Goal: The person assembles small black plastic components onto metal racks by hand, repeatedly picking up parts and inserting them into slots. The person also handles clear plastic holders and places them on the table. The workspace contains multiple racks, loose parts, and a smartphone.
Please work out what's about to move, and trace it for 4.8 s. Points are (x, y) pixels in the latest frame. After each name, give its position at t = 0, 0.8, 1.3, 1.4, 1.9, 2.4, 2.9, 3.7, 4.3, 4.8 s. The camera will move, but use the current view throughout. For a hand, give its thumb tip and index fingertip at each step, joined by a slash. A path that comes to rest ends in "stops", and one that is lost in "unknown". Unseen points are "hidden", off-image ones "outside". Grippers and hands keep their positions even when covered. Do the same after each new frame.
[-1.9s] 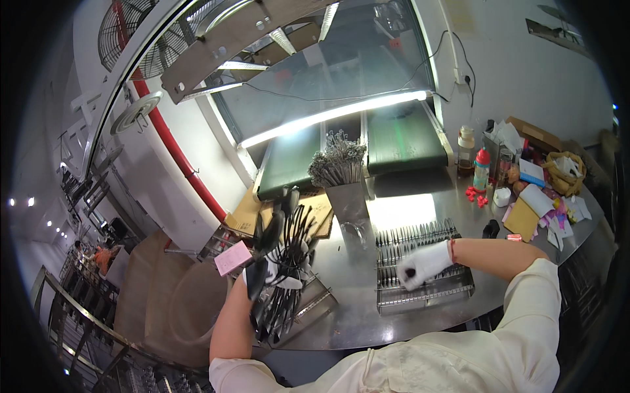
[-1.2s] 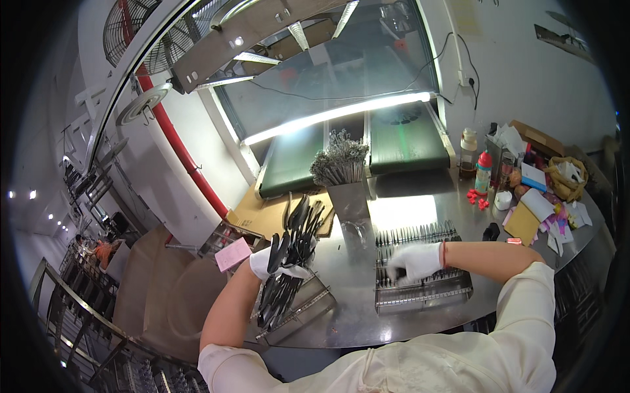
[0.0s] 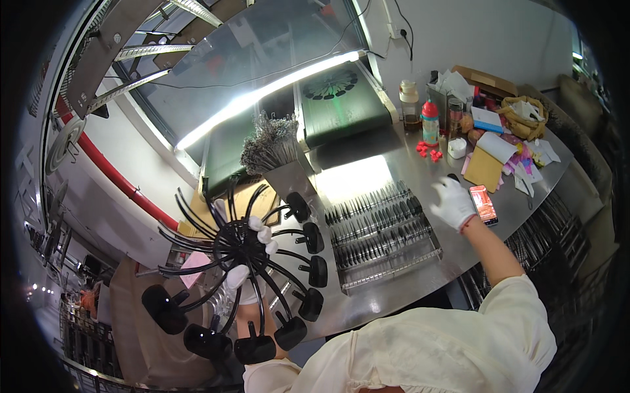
black plastic radial sprue with lenses: (239, 248) (266, 255) (274, 253) (288, 258) (319, 243) (333, 241) (350, 234) (341, 232) (341, 246) (299, 246)
stack of black lenses: hidden (319, 240) (334, 251) (335, 262) hidden hidden hidden hidden (371, 292) (362, 299)
left hand: (251, 275)/(221, 204) (274, 251)/(275, 224) (296, 240)/(287, 221) (303, 238)/(291, 217) (337, 232)/(278, 188) (346, 235)/(298, 183) (351, 241)/(343, 191) (349, 234)/(342, 187) (341, 248)/(347, 214) (296, 248)/(289, 212)
right hand: (432, 205)/(435, 187) (306, 251)/(300, 235) (323, 262)/(317, 254) (321, 263)/(311, 257) (334, 264)/(323, 266) (343, 265)/(332, 273) (352, 281)/(337, 279) (366, 267)/(349, 278) (360, 299)/(350, 295) (358, 309)/(347, 288)

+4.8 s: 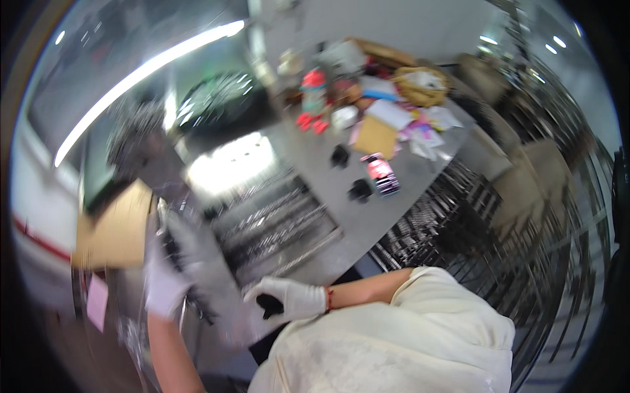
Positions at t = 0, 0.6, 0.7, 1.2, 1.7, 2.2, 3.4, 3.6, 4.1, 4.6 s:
stack of black lenses: (270, 305) (299, 291) (321, 282) (318, 294) (325, 299) (308, 311) (293, 327) (291, 329) (254, 307) (250, 291)
single black lens: hidden hidden hidden hidden hidden (267, 335) (280, 341) (269, 341) hidden hidden
left hand: (176, 267)/(158, 224) (243, 266)/(248, 278) (236, 304)/(232, 318) (287, 351)/(280, 338) (300, 336)/(300, 326) (267, 343)/(266, 335) (274, 344)/(274, 336) (280, 331)/(258, 317) (282, 316)/(274, 291) (265, 293)/(280, 296)
right hand: (269, 316)/(249, 296) (300, 306)/(283, 295) (314, 288)/(300, 279) (311, 299)/(298, 289) (316, 304)/(306, 295) (301, 325)/(290, 313) (288, 334)/(269, 326) (287, 332)/(265, 327) (251, 327)/(238, 305) (250, 301)/(237, 293)

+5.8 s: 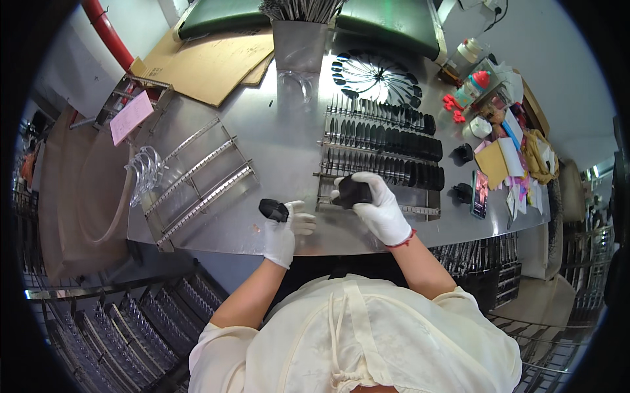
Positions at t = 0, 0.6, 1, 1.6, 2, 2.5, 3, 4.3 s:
stack of black lenses: (352, 193) (332, 199) (350, 203) (381, 208) (401, 206) (403, 208) hidden (420, 211)
single black lens: (274, 209) (282, 204) (269, 204) (240, 200) (376, 252) (377, 252) (346, 227) hidden
left hand: (290, 205)/(303, 204) (298, 198)/(307, 197) (286, 196)/(295, 196) (259, 187)/(264, 180) (369, 239)/(397, 214) (373, 238)/(399, 215) (361, 238)/(372, 228) (381, 241)/(401, 207)
right hand: (352, 212)/(350, 175) (322, 217)/(318, 199) (344, 220)/(339, 203) (383, 225)/(381, 198) (401, 222)/(404, 196) (399, 219)/(405, 191) (395, 235)/(415, 193) (413, 225)/(413, 205)

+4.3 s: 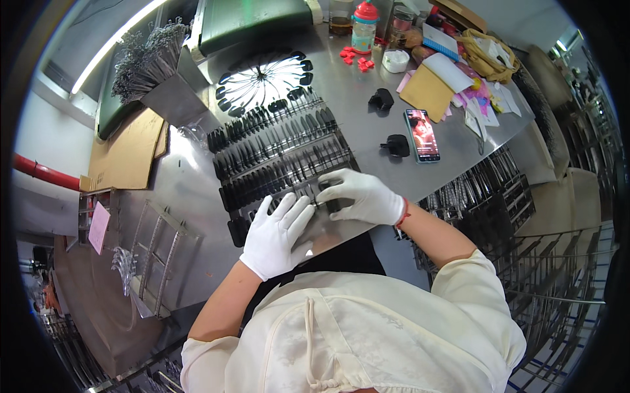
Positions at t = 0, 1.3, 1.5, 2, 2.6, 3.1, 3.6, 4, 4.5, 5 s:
metal rack of black lenses: (281, 165) (281, 165) (281, 165) (250, 165) (285, 167) (283, 175) (292, 174) (296, 169) (300, 166) (281, 165)
left hand: (307, 246)/(309, 207) (319, 241)/(321, 202) (327, 236)/(331, 195) (341, 188)/(333, 139) (127, 108)/(124, 107) (107, 68)/(108, 65) (128, 223)/(134, 218) (136, 240)/(148, 240) (171, 216)/(180, 218) (190, 211)/(203, 219)
right hand: (336, 216)/(320, 199) (356, 215)/(343, 187) (361, 208)/(367, 170) (338, 200)/(346, 195) (365, 207)/(368, 202) (360, 211)/(364, 206) (365, 211)/(369, 202) (372, 203)/(374, 194) (382, 193)/(384, 184) (364, 194)/(368, 185)

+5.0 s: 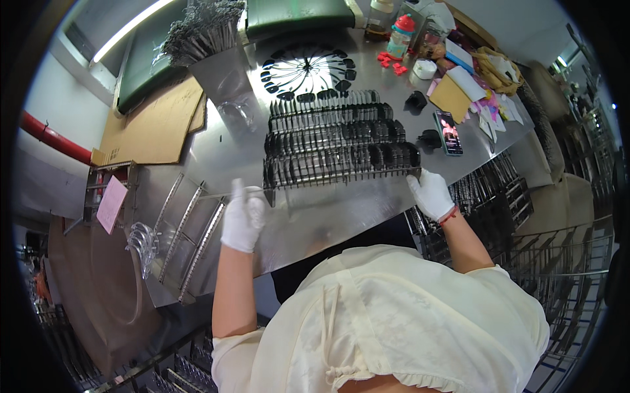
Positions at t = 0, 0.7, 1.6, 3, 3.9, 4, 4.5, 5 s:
metal rack of black lenses: (337, 145) (335, 149) (330, 145) (323, 152) (325, 123) (316, 118) outside hidden
small red clip: hidden hidden hidden hidden (343, 124) (339, 115) outside hidden
left hand: (240, 183)/(253, 192) (223, 188)/(231, 190) (236, 189)/(247, 189) (282, 210)/(263, 177) (302, 189)/(304, 199) (286, 187)/(288, 190) (206, 177)/(387, 179) (236, 216)/(286, 193)
right hand: (409, 175)/(410, 169) (402, 180)/(404, 176) (396, 178)/(400, 176) (405, 71)/(406, 71) (331, 130)/(337, 116) (328, 131)/(335, 105) (439, 90)/(451, 68) unknown

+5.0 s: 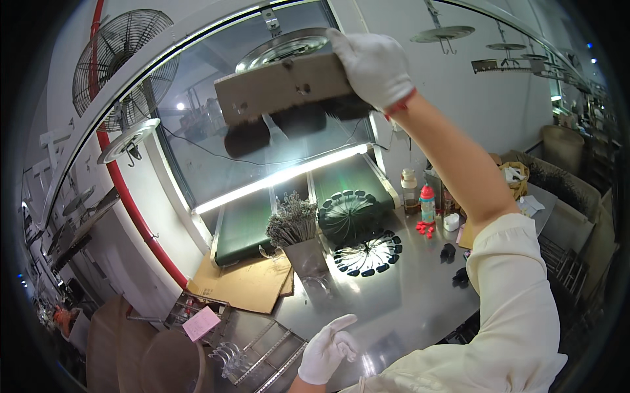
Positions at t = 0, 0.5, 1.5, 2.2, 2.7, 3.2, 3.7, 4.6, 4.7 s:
metal rack of black lenses: (290, 98) (268, 91) hidden hidden hidden hidden hidden (231, 148) (231, 148)
clear curved plastic visor lens: hidden hidden (264, 251) (243, 351) (248, 338) (245, 342) (253, 319) hidden hidden
clear curved plastic visor lens: hidden hidden hidden (212, 376) (185, 377) (197, 360) (158, 348) hidden hidden
left hand: (323, 327)/(353, 319) (299, 335)/(323, 328) (240, 367)/(251, 364) (233, 370)/(231, 366) (210, 380)/(211, 379) (218, 372)/(223, 371) (162, 355)/(169, 350) (225, 381)/(224, 378) (228, 380)/(226, 378)
right hand: (332, 38)/(340, 55) (284, 29)/(297, 29) (269, 254)/(269, 253) (249, 360)/(240, 356) (251, 344)/(266, 346) (246, 344)/(262, 343) (251, 328)/(257, 332) (166, 269)/(160, 258) (108, 240)/(97, 228)

